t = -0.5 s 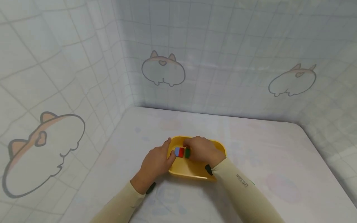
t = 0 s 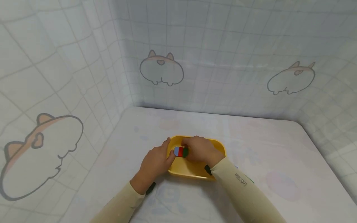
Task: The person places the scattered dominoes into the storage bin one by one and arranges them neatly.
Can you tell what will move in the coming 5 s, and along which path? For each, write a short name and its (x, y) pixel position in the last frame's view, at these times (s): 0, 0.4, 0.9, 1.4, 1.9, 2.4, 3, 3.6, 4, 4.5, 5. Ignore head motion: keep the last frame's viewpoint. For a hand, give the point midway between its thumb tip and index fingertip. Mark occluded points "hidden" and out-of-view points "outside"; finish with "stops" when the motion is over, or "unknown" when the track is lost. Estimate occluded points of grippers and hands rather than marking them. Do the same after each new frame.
right hand: (180, 153) (180, 152) (178, 152) (191, 143) (217, 139) (226, 150) (228, 152) (231, 157) (231, 160) (230, 163) (228, 166)

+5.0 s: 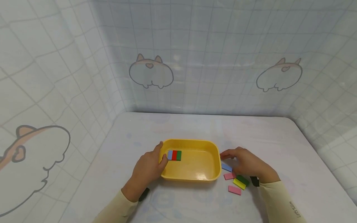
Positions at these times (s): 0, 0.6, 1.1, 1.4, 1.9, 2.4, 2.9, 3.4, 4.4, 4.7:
light blue domino: (226, 167) (226, 167) (226, 168) (226, 168) (226, 167) (226, 165) (225, 163) (225, 162) (215, 138) (209, 132)
right hand: (221, 167) (221, 168) (221, 169) (220, 169) (221, 167) (221, 165) (221, 163) (220, 162) (212, 139) (205, 133)

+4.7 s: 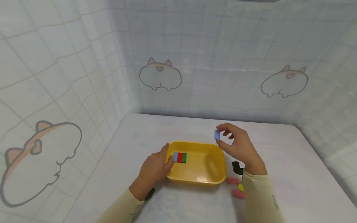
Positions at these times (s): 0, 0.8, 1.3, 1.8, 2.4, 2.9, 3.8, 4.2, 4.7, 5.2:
light blue domino: (217, 135) (201, 125) (189, 133) (186, 142) (184, 152) (188, 157) stops
right hand: (213, 135) (197, 128) (185, 135) (181, 144) (179, 152) (182, 156) (182, 157) (182, 157) (181, 158) (191, 152)

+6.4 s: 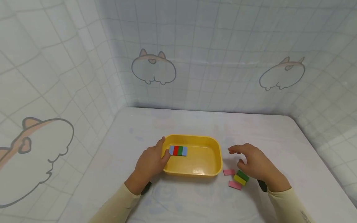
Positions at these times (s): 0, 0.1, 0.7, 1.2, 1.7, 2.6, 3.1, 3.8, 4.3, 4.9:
right hand: (231, 157) (232, 160) (239, 174) (241, 175) (243, 176) (241, 175) (240, 176) (240, 178) (241, 178) (239, 175)

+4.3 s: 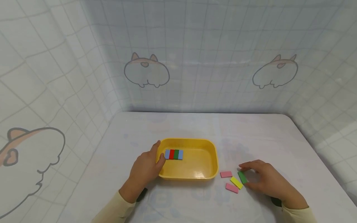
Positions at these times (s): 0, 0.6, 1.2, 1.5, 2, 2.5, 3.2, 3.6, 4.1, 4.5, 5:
green domino: (243, 177) (241, 175) (242, 170) (237, 160) (222, 141) (206, 132) (181, 133) (179, 141) (180, 148) (185, 152) (186, 153)
right hand: (239, 178) (236, 176) (235, 169) (231, 159) (217, 141) (201, 132) (176, 135) (174, 143) (174, 150) (177, 153) (179, 155)

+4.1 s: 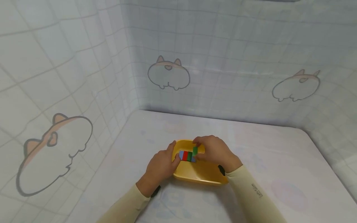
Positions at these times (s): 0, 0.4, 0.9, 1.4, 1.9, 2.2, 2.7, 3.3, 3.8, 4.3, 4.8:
green domino: (195, 151) (200, 155) stops
right hand: (190, 152) (192, 155) (194, 157) (193, 158) (192, 158) (193, 158) (199, 156) (228, 152) (240, 165) (240, 169) (237, 173)

